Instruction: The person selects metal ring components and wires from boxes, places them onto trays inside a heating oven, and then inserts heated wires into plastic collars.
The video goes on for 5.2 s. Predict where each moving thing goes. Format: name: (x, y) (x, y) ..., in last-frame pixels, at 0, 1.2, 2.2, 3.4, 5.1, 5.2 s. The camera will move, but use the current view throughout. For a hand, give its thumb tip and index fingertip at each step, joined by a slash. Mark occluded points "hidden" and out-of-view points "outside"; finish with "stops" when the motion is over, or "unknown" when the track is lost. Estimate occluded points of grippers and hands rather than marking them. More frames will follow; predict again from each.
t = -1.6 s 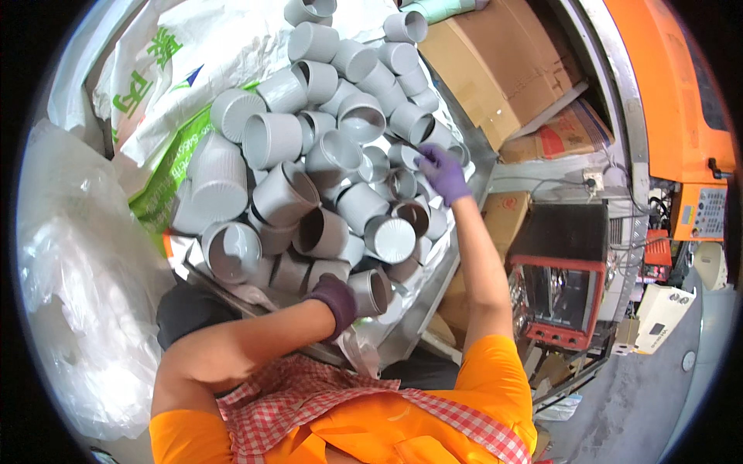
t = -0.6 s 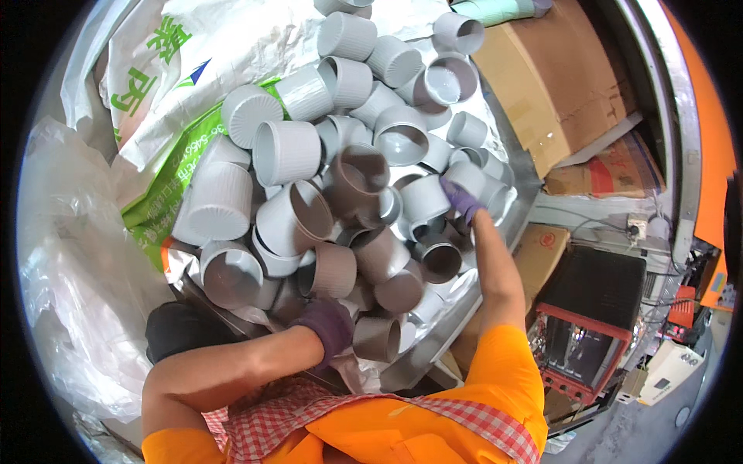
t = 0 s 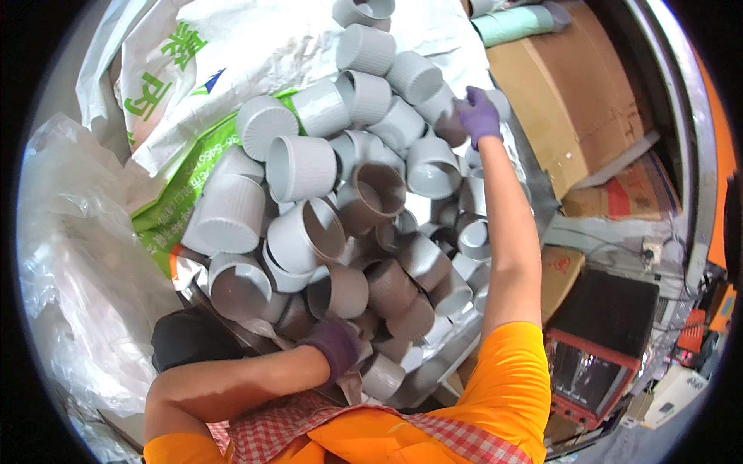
small stack of metal rings: hidden hidden hidden (526, 392) (581, 329) (582, 331)
gray ribbed plastic cup: (490, 107) (478, 132) (478, 132) hidden hidden hidden
gray ribbed plastic cup: (413, 77) (384, 118) hidden hidden hidden hidden
left hand: (352, 355)/(348, 345) (359, 364)/(356, 353) (342, 361)/(347, 337) (308, 371)/(328, 361) (311, 374)/(323, 369) (311, 374)/(323, 369)
right hand: (451, 101)/(463, 91) (383, 130)/(391, 117) (431, 223)/(443, 199) (518, 392)/(538, 384) (612, 295)/(619, 293) (611, 296)/(619, 294)

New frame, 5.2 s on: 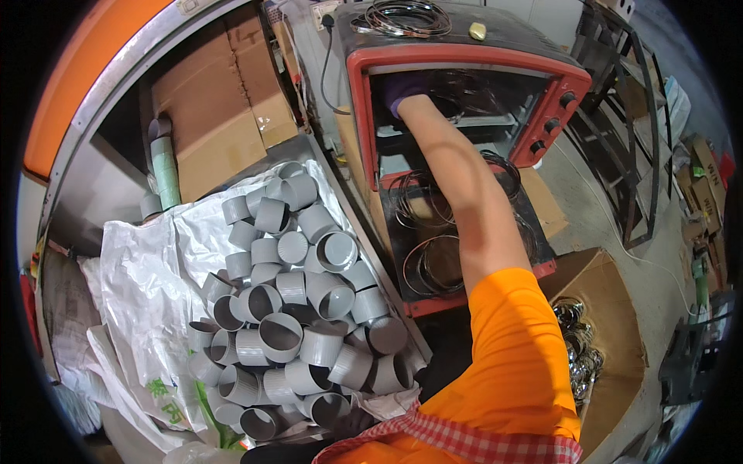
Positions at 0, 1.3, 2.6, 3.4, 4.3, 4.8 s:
bunch of shiny metal rings: hidden hidden (532, 351) (536, 316) (334, 396) (348, 375)
left hand: (368, 414)/(365, 404) (360, 413)/(357, 400) (356, 419)/(352, 403) (371, 409)/(370, 391) (320, 410)/(335, 400) (310, 399)/(323, 394)
right hand: (379, 71)/(382, 55) (569, 342)/(577, 333) (508, 355)/(528, 354) (535, 325)/(537, 316) (341, 422)/(334, 410) (345, 404)/(342, 397)

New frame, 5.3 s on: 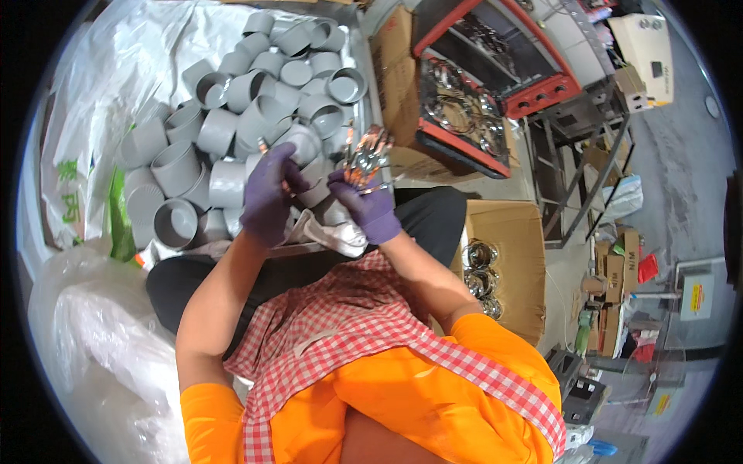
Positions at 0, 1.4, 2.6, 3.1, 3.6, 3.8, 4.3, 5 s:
bunch of shiny metal rings: (367, 158) (329, 165) (349, 156) (575, 110) (579, 67) (581, 65) (433, 95) (362, 172)
left hand: (298, 185)/(298, 150) (305, 175)/(315, 168) (306, 176)/(310, 170) (317, 223)/(318, 219) (291, 231)/(288, 232) (289, 237)/(283, 240) (359, 199)/(363, 177) (380, 207)/(370, 205)
right hand: (336, 193)/(333, 186) (311, 192)/(303, 179) (330, 188)/(327, 174) (552, 106)/(552, 108) (558, 59)/(561, 65) (559, 56)/(562, 61) (445, 133)/(436, 123) (474, 63)/(478, 59)

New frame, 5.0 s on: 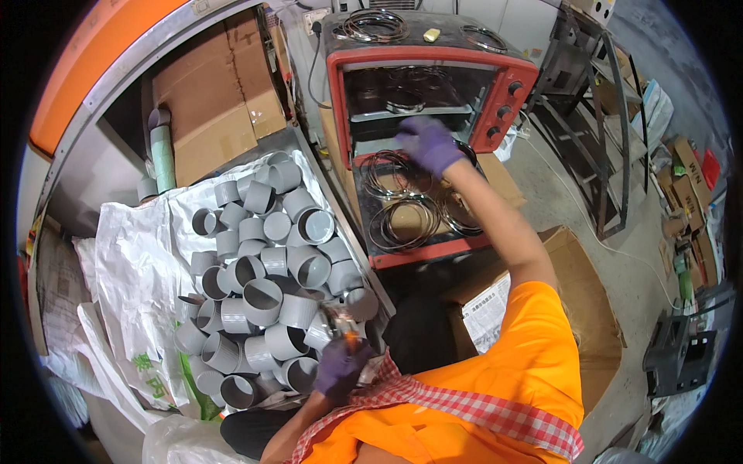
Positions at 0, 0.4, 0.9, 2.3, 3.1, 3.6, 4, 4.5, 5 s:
bunch of shiny metal rings: (342, 326) (398, 325) (401, 328) (400, 328) (310, 294) (346, 325) (397, 286) (452, 210) (466, 107)
bundle of metal rings: hidden hidden (433, 84) (428, 80) (510, 183) (396, 273) hidden hidden hidden
left hand: (368, 351)/(363, 349) (417, 350)/(406, 348) (406, 359)/(405, 350) (402, 354)/(403, 346) (334, 311)/(339, 316) (342, 317)/(344, 307) (357, 281)/(364, 271) (356, 275)/(356, 247) (332, 312)/(333, 294)
right hand: (397, 139)/(403, 125) (433, 104)/(441, 105) (431, 85)/(432, 71) (426, 73)/(426, 61) (520, 160)/(504, 150) (376, 314)/(364, 311) (390, 317)/(383, 322) (418, 235)/(416, 227) (445, 111)/(447, 103)

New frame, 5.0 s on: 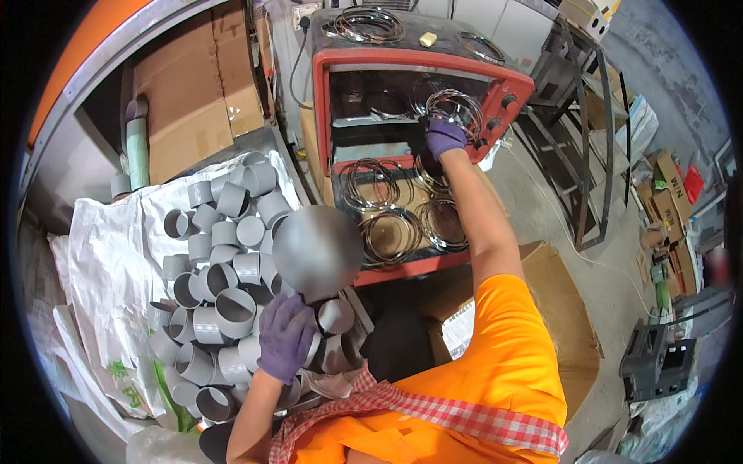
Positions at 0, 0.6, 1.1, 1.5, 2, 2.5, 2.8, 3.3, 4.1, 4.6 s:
bunch of shiny metal rings: (454, 116) (463, 113) (457, 111) (449, 151) (262, 276) (248, 385) (269, 427) (289, 426) (280, 442) (292, 348)
gray ribbed plastic cup: hidden hidden hidden (264, 329) (269, 324) (271, 458) outside outside outside hidden
gray ribbed plastic cup: hidden hidden hidden hidden hidden hidden hidden (253, 432) (253, 432) (276, 374)
left hand: (309, 328)/(310, 310) (318, 336)/(316, 324) (323, 341)/(322, 329) (305, 370)/(301, 360) (257, 415)/(248, 409) (243, 439)/(223, 426) (269, 454)/(257, 447) outside/(283, 459) outside outside
right hand: (432, 119)/(434, 111) (428, 107)/(438, 107) (426, 111)/(437, 112) (404, 157)/(389, 156) (245, 304)/(254, 290) (270, 419)/(259, 411) (292, 449)/(285, 448) (305, 457)/(304, 456) (294, 459)/(289, 456) (276, 377)/(280, 366)

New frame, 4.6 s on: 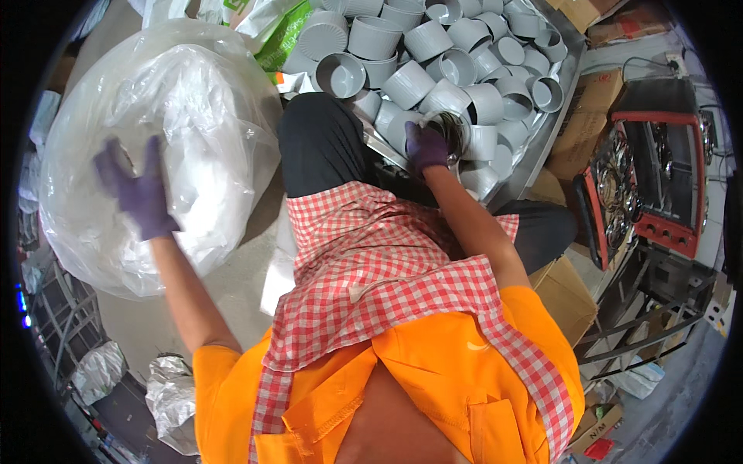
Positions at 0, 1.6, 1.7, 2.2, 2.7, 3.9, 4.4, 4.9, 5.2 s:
bunch of shiny metal rings: (446, 133) (439, 211) (445, 207) (458, 208) (460, 203) (394, 172) (476, 122) (484, 121) (488, 98)
gray ribbed plastic cup: (403, 130) (375, 237) (373, 229) (376, 224) (384, 218) (370, 240) (129, 174) (120, 156) (120, 156)
large clear plastic bag: (157, 157) (157, 157) (157, 157) (157, 157) (157, 157) (157, 157) (157, 157) (145, 166) (163, 185)
gray ribbed plastic cup: hidden hidden hidden hidden hidden (464, 143) (464, 143) (424, 109) (418, 95)
left hand: (151, 149)/(114, 148) (375, 222)/(382, 208) (364, 221)/(371, 208) (363, 228)/(375, 216) (379, 206)/(388, 186) (345, 207)/(364, 196) (182, 190)/(142, 189) (237, 160)/(210, 132) (266, 77)/(218, 80)
right hand: (402, 132)/(410, 130) (405, 259)/(397, 239) (409, 244)/(402, 226) (407, 238)/(404, 229) (419, 226)/(413, 217) (398, 199)/(378, 188) (450, 116)/(454, 121) (452, 110)/(450, 102) (447, 115)/(447, 95)

